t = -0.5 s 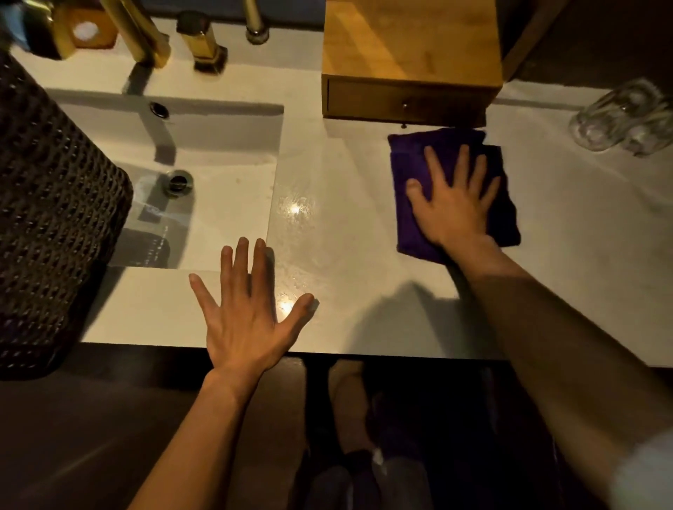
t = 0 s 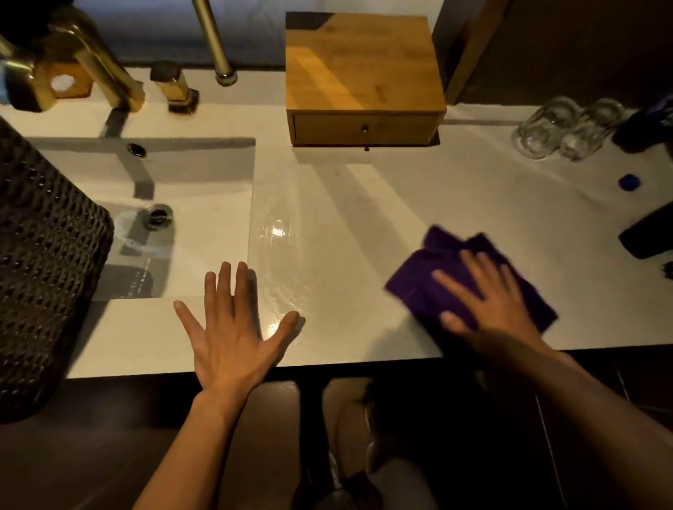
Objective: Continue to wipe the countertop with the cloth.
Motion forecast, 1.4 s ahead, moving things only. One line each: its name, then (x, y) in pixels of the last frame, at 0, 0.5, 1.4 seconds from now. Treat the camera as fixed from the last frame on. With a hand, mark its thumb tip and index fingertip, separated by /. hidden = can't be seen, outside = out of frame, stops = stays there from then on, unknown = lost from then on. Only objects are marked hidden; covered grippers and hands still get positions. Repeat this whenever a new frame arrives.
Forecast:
purple cloth: (468, 291) (314, 271) (563, 239)
left hand: (294, 310)/(240, 264) (284, 309)/(231, 265) (321, 332)/(296, 306)
right hand: (441, 316)/(437, 273) (283, 286)/(271, 249) (534, 235)/(548, 208)

